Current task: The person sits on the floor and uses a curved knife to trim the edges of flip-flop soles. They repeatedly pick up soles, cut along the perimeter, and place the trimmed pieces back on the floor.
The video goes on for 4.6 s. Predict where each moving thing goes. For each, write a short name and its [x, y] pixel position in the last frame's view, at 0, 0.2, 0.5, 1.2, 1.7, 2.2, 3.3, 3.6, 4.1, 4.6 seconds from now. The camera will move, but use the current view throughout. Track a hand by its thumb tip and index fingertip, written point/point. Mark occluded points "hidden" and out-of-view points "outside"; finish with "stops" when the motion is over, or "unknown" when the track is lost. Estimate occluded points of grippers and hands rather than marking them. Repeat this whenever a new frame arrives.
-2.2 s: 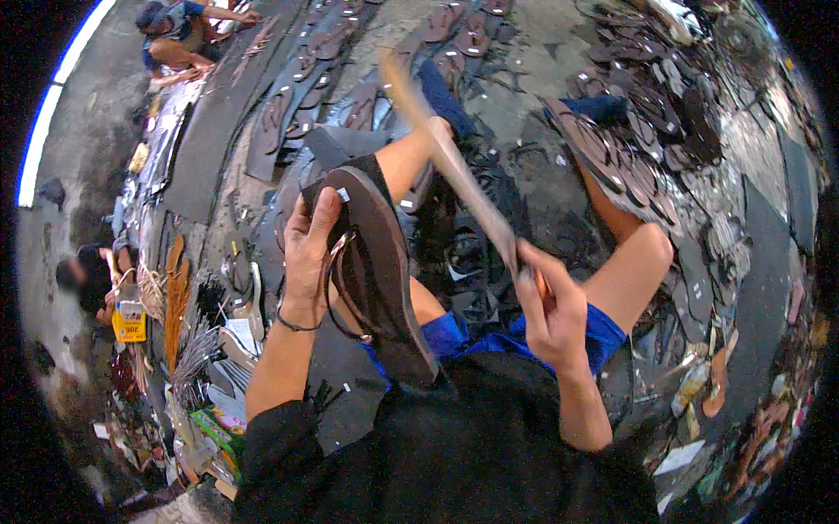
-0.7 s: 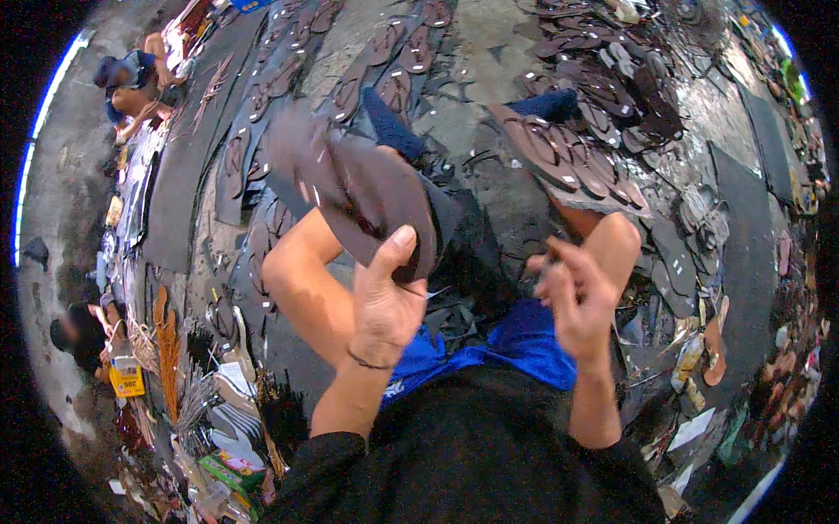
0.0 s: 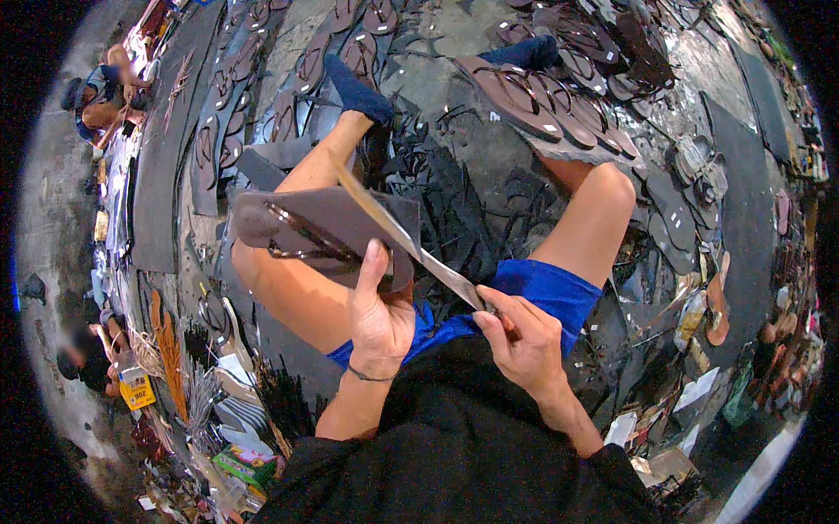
long curved knife: [426, 259] [375, 249] [360, 246] [405, 318] [361, 278] [283, 224] [383, 298] [399, 242] [585, 175] [512, 153]
brown flip-flop: [325, 237] [319, 261] [331, 283] [333, 342] [354, 335] [322, 280] [349, 279] [363, 250] hidden hidden
brown flip-flop: [493, 88] [493, 88] [493, 88] [493, 88] [493, 88] [493, 88] [493, 88] [493, 88] [479, 90] [455, 89]
left hand: [366, 248]/[374, 234] [366, 289]/[371, 266] [387, 332]/[383, 301] [292, 283]/[306, 263] [354, 300]/[359, 272] [341, 277]/[329, 226] [373, 299]/[383, 291] [390, 301]/[399, 288] [511, 115]/[517, 121] [461, 108]/[469, 116]
right hand: [478, 316]/[486, 290] [444, 309]/[450, 283] [406, 276]/[408, 261] [466, 351]/[465, 326] [461, 304]/[464, 276] [393, 247]/[374, 165] [450, 339]/[453, 321] [430, 300]/[433, 294] [559, 223]/[565, 206] [507, 219]/[520, 217]

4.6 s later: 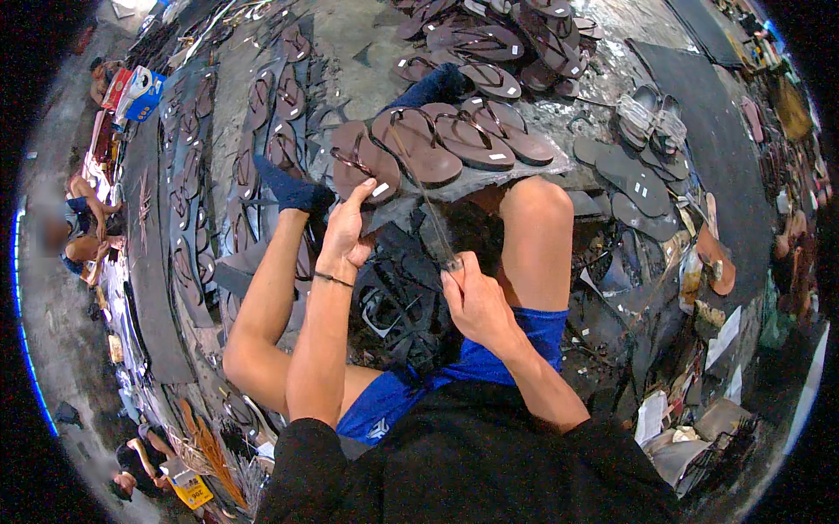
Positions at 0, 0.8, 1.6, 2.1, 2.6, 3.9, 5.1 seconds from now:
long curved knife: [430, 210] hidden [331, 265] [628, 220] [563, 232] [594, 203] [395, 304]
brown flip-flop: [363, 161] [370, 182] [328, 338] [315, 361] [360, 365] [391, 345] [308, 387]
left hand: [369, 183]/[382, 186] [369, 204]/[378, 203] [299, 376]/[282, 358] [260, 394]/[230, 372] [323, 359]/[289, 325] [326, 318]/[321, 304] [223, 358]/[222, 337]
right hand: [445, 277]/[459, 268] [396, 209]/[409, 215] [418, 296]/[401, 266] [609, 234]/[600, 225] [567, 250]/[566, 256] [576, 238]/[589, 220] [476, 379]/[469, 355]

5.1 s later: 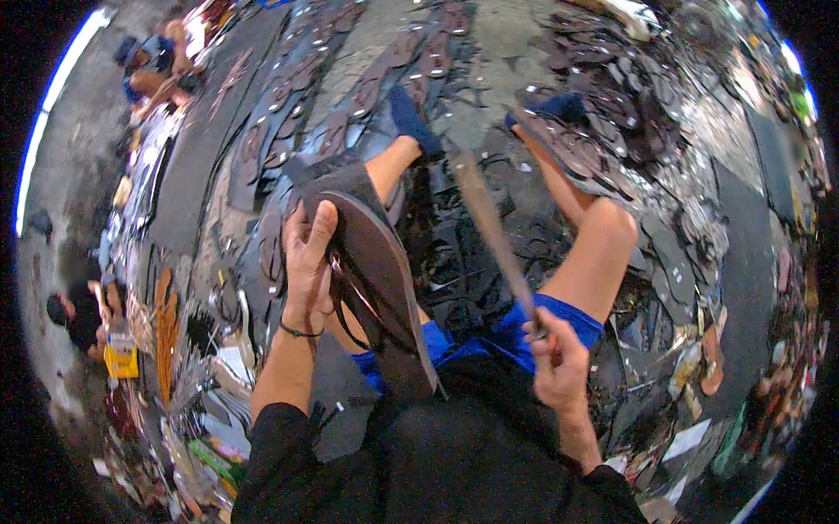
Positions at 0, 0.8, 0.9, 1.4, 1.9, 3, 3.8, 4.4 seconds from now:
long curved knife: [501, 249] [406, 273] [401, 260] [450, 183] [489, 313] [373, 260] [411, 304] [402, 281]
brown flip-flop: [374, 288] [405, 323] [415, 325] [381, 259] [402, 259] [378, 321] [360, 327] [397, 336]
left hand: [323, 209]/[324, 195] [404, 286]/[398, 260] [425, 291]/[422, 264] [411, 336]/[427, 318] [388, 260]/[407, 246] [377, 335]/[391, 325] [327, 255]/[339, 247] [405, 296]/[407, 284]
right hand: [536, 342]/[541, 317] [481, 311]/[480, 285] [479, 291]/[478, 277] [485, 260]/[487, 206] [525, 358]/[534, 336] [411, 293]/[411, 272] [476, 348]/[476, 322] [484, 302]/[477, 277]

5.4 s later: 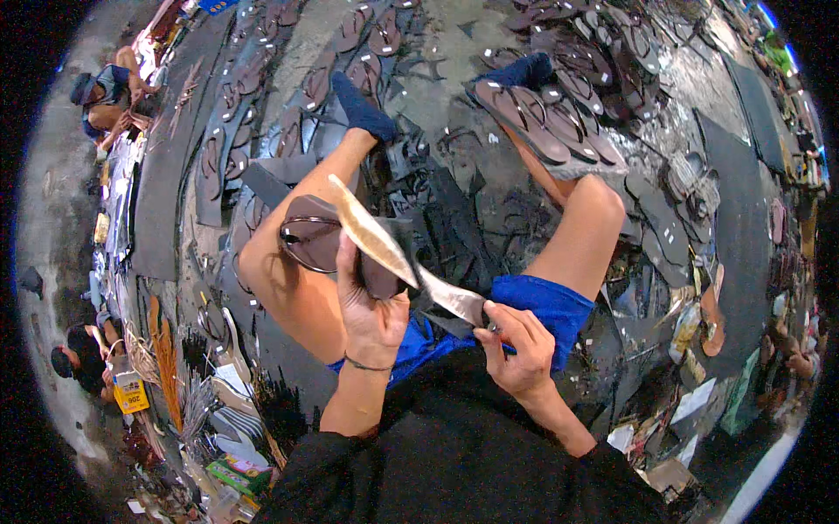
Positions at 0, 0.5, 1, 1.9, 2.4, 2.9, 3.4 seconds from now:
long curved knife: [422, 279] [389, 298] [623, 121] [496, 188] [483, 201] hidden hidden
brown flip-flop: [341, 246] [353, 291] [574, 32] hidden hidden hidden hidden
rubber sheet with attached flip-flops: [548, 127] [548, 127] [548, 127] [525, 124] stops
left hand: [334, 247]/[355, 224] [371, 303]/[383, 294] [495, 123]/[509, 154] [456, 122]/[465, 132] [478, 138]/[484, 148] [475, 135]/[484, 143] [453, 129]/[463, 140]
right hand: [478, 330]/[488, 308] [447, 346]/[452, 322] [576, 155]/[566, 155] [492, 229]/[501, 226] [475, 205]/[487, 205] [468, 181]/[469, 166] [450, 138]/[458, 139]

